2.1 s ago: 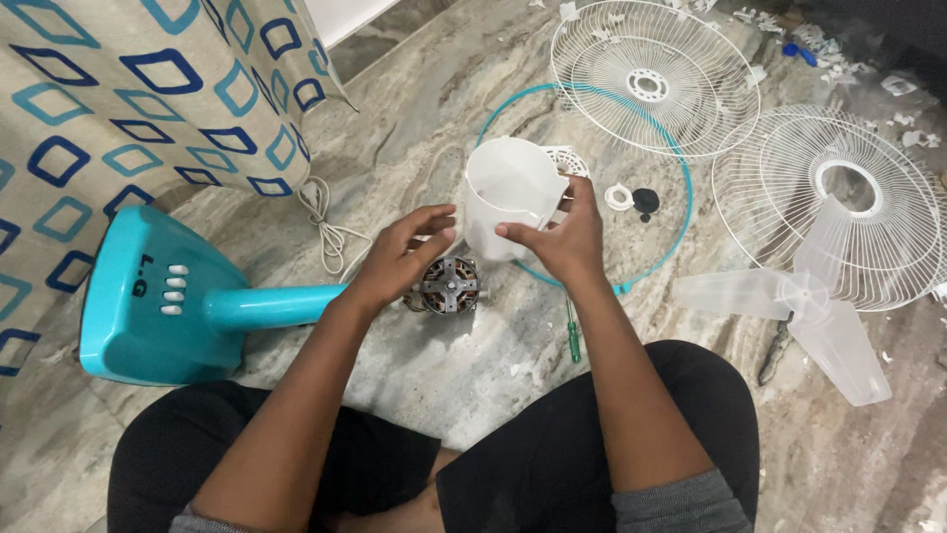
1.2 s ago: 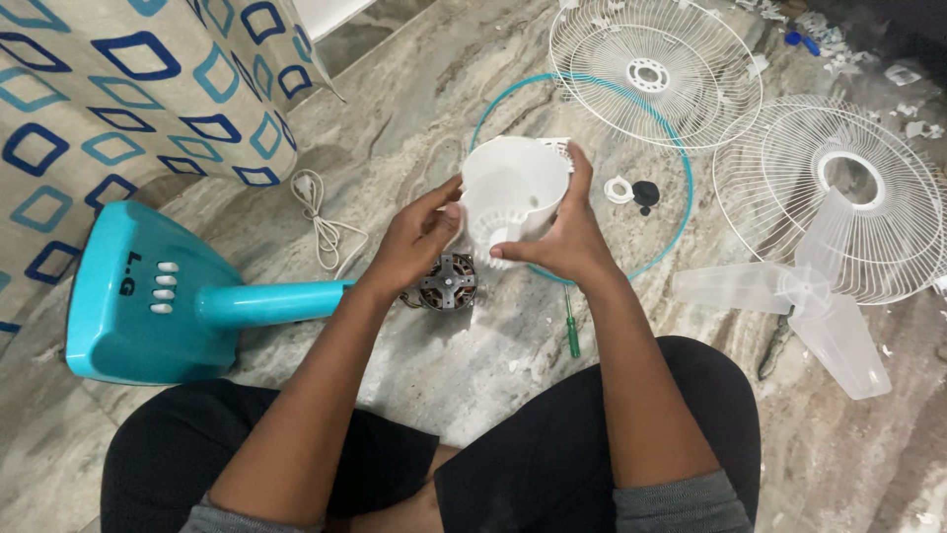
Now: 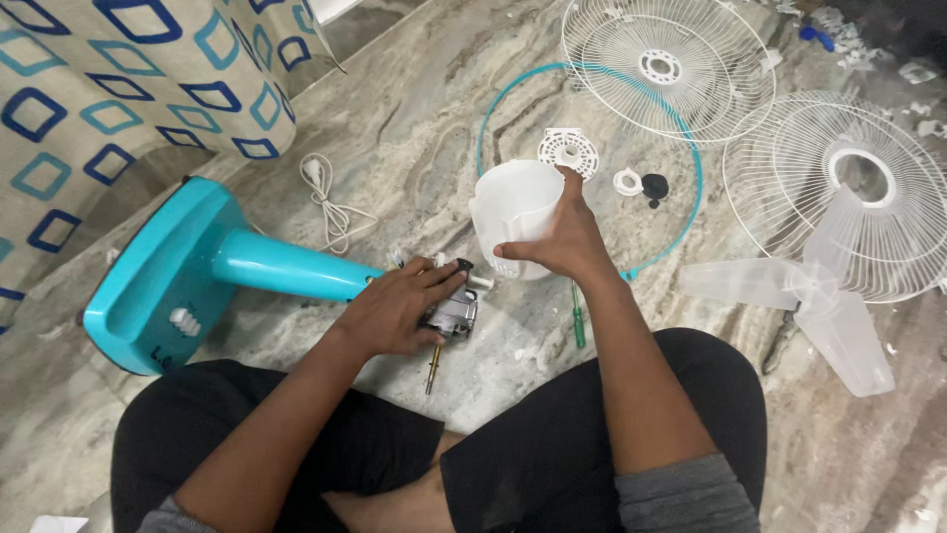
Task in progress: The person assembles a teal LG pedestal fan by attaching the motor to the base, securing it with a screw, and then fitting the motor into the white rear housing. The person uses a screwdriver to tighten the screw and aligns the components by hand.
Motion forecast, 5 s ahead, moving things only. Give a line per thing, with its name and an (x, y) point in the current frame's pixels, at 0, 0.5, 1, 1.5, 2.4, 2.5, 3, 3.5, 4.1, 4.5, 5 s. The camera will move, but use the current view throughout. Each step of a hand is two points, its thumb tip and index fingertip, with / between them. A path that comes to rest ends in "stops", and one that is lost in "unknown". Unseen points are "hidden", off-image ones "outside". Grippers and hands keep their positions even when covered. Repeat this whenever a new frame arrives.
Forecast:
white plastic rear motor housing: (518, 215) (509, 215) (510, 212) (515, 207) (479, 207) (471, 215) (463, 230) (455, 241) (470, 229) (467, 229) (462, 233)
teal fan stand with attached motor: (237, 262) (237, 262) (247, 237) (217, 245) (161, 273) (160, 270) (174, 279) (204, 272) (195, 280) stops
left hand: (438, 349)/(464, 271) (429, 311)/(473, 292) (433, 286)/(479, 265) (415, 303)/(453, 266) (344, 251)/(401, 177) (349, 250)/(403, 180) (383, 257)/(416, 198) (410, 254)/(442, 200) (394, 257)/(425, 206) (400, 256)/(430, 208) (406, 259)/(431, 215)
right hand: (500, 255)/(563, 168) (497, 261)/(553, 168) (497, 259)/(551, 164) (503, 263)/(553, 164) (449, 267)/(515, 182) (440, 274)/(508, 189) (420, 277)/(496, 209) (415, 271)/(487, 221) (435, 263)/(498, 212) (435, 263)/(494, 216) (432, 267)/(486, 219)

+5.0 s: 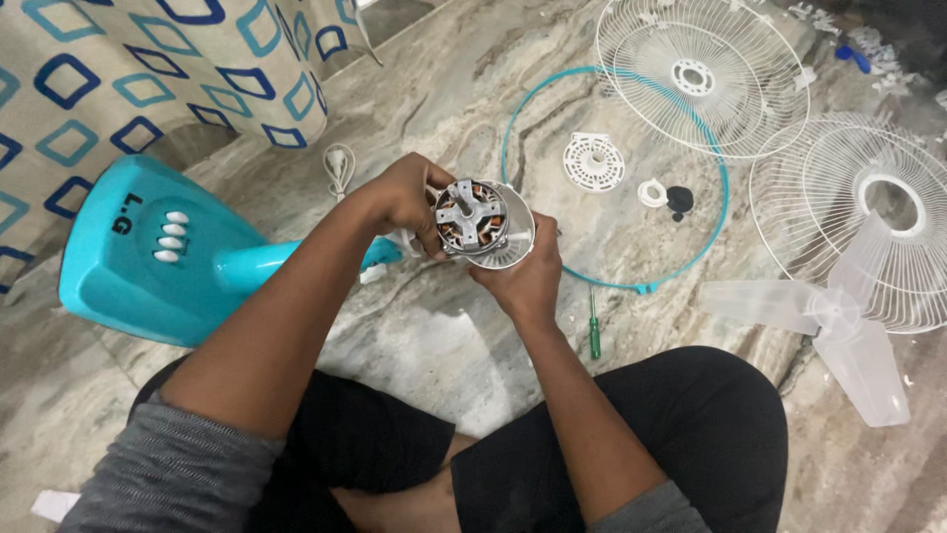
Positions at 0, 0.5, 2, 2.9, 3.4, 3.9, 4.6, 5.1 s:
white plastic rear motor housing: (497, 232) (501, 234) (489, 238) (489, 233) (483, 235) (482, 233) (471, 218) (471, 218)
teal fan stand with attached motor: (232, 266) (232, 263) (225, 267) (221, 258) (216, 252) (211, 253) (208, 264) (208, 266)
left hand: (438, 255)/(466, 212) (438, 251)/(463, 193) (406, 257)/(382, 216) (411, 260)/(383, 225) (411, 264)/(385, 227) (410, 258)/(385, 224) (404, 251)/(379, 218) (405, 248)/(378, 216)
right hand: (464, 264)/(522, 220) (477, 271)/(525, 224) (464, 270)/(503, 208) (471, 279)/(511, 204) (475, 285)/(508, 208) (471, 281)/(516, 193) (458, 268)/(474, 253) (456, 264)/(462, 252)

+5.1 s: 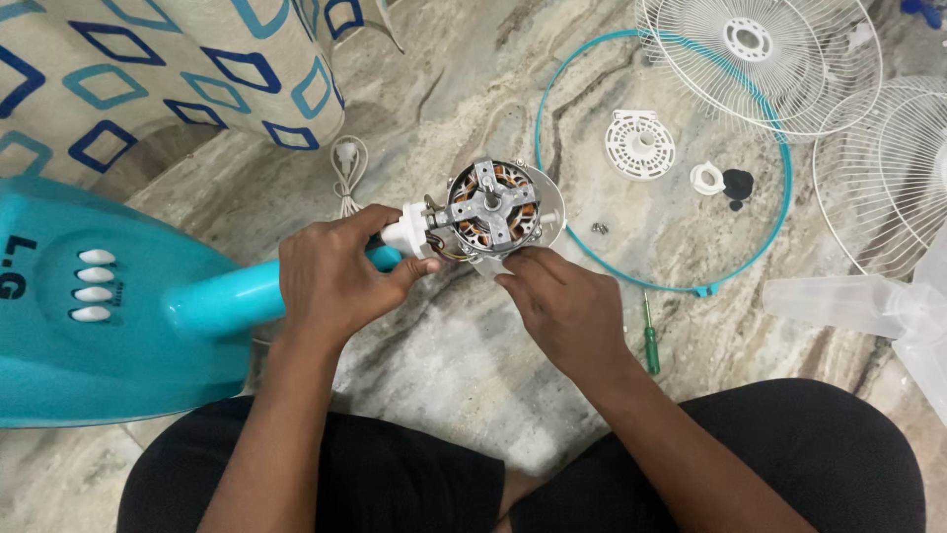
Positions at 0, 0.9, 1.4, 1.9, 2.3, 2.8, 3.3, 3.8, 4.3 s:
white plastic rear motor housing: (518, 222) (520, 220) (519, 220) (537, 226) (534, 233) (528, 234) (528, 236) (517, 232) (507, 226)
teal fan stand with attached motor: (192, 306) (200, 308) (210, 297) (223, 288) (218, 288) (215, 282) (225, 293) (226, 295) (218, 300)
left hand: (436, 263)/(401, 225) (447, 268)/(406, 224) (457, 265)/(424, 229) (456, 264)/(429, 231) (457, 271)/(432, 233) (457, 276)/(436, 238) (465, 288)/(436, 239) (463, 282)/(443, 240) (446, 271)/(427, 231)
right hand: (501, 279)/(508, 266) (521, 272)/(508, 265) (537, 262)/(535, 258) (532, 293)/(562, 183) (540, 297)/(558, 193) (542, 301)/(548, 204) (542, 297)/(553, 201) (536, 296)/(549, 200) (538, 282)/(560, 183)

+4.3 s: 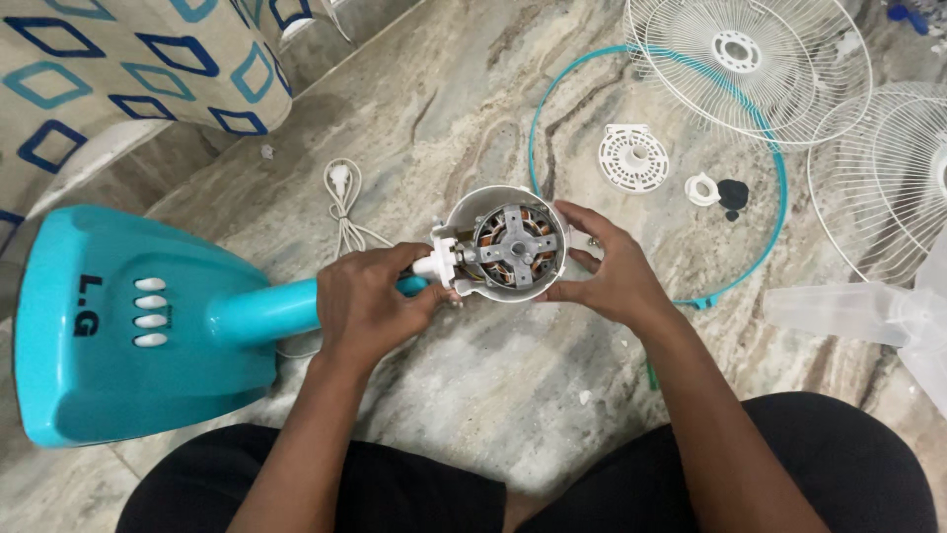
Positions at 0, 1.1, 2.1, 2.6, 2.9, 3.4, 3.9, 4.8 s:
white plastic rear motor housing: (503, 243) (499, 224) (492, 236) (491, 236) (494, 240) (486, 251) (483, 251) (480, 260)
teal fan stand with attached motor: (228, 318) (222, 306) (216, 312) (213, 313) (213, 307) (204, 309) (186, 311) (212, 319)
left hand: (447, 287)/(428, 249) (437, 275)/(409, 243) (424, 271)/(400, 223) (419, 273)/(421, 223) (415, 279)/(429, 225) (424, 284)/(424, 233) (414, 288)/(425, 238) (432, 294)/(426, 245)
right hand: (534, 297)/(552, 202) (550, 263)/(561, 184) (543, 276)/(553, 191) (543, 274)/(551, 188) (544, 271)/(550, 191) (531, 274)/(539, 199) (533, 275)/(528, 204) (520, 307)/(520, 205)

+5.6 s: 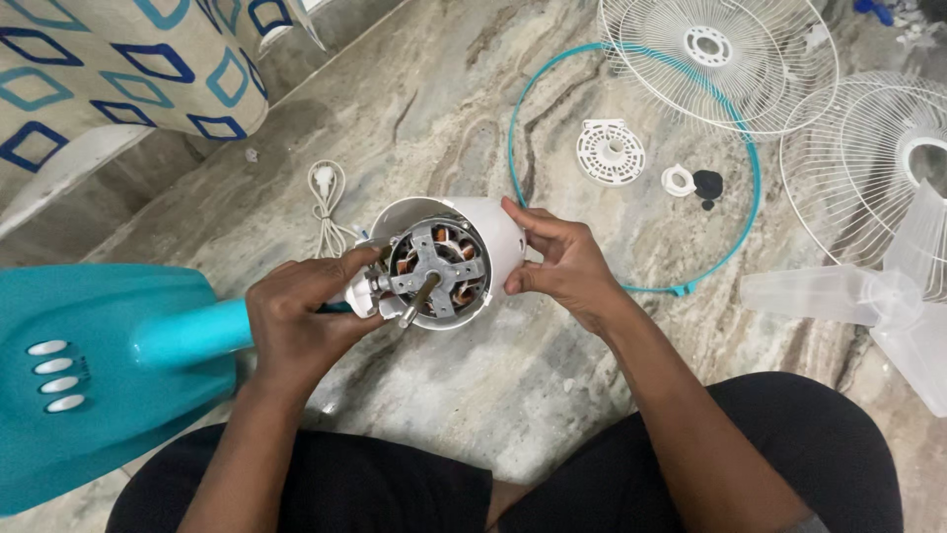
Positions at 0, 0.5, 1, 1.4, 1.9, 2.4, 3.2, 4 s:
teal fan stand with attached motor: (158, 341) (151, 348) (154, 345) (148, 350) (157, 355) (163, 349) (163, 368) (155, 360)
left hand: (393, 303)/(373, 247) (387, 314)/(376, 255) (390, 310)/(379, 259) (389, 319)/(381, 269) (393, 312)/(380, 270) (388, 313)/(386, 233) (386, 270)/(403, 276) (338, 268)/(352, 280)
right hand: (500, 289)/(497, 202) (500, 297)/(496, 203) (515, 281)/(501, 197) (514, 287)/(492, 205) (508, 301)/(479, 210) (514, 283)/(490, 214) (481, 307)/(476, 220) (471, 315)/(468, 218)

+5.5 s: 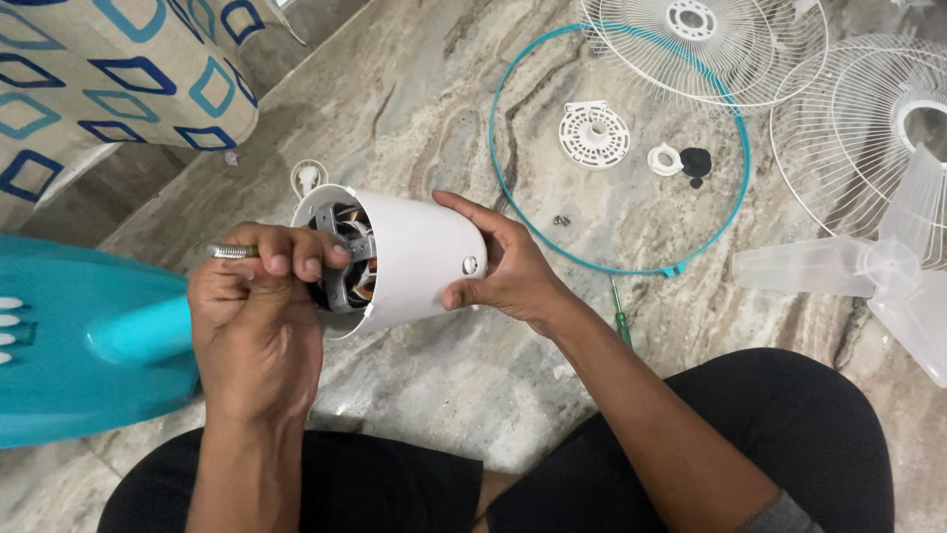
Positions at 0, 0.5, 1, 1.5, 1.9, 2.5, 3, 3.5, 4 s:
white plastic rear motor housing: (394, 258) (384, 258) (390, 271) (405, 278) (429, 298) (436, 296) (442, 294) (437, 301) (429, 301)
teal fan stand with attached motor: (118, 336) (115, 332) (119, 333) (123, 329) (136, 323) (138, 330) (139, 338) (139, 345) (136, 332)
left hand: (277, 260)/(288, 279) (249, 251)/(260, 277) (287, 256)/(284, 272) (374, 258)/(380, 275) (419, 272)/(429, 298) (425, 283)/(438, 279) (421, 293)/(416, 261) (406, 386)/(348, 226) (407, 375)/(377, 238)
right hand: (444, 308)/(439, 197) (460, 290)/(445, 195) (441, 324)/(439, 212) (450, 328)/(434, 223) (445, 372)/(429, 236) (455, 365)/(442, 250) (464, 366)/(446, 244) (462, 370)/(458, 226) (428, 307)/(428, 257)

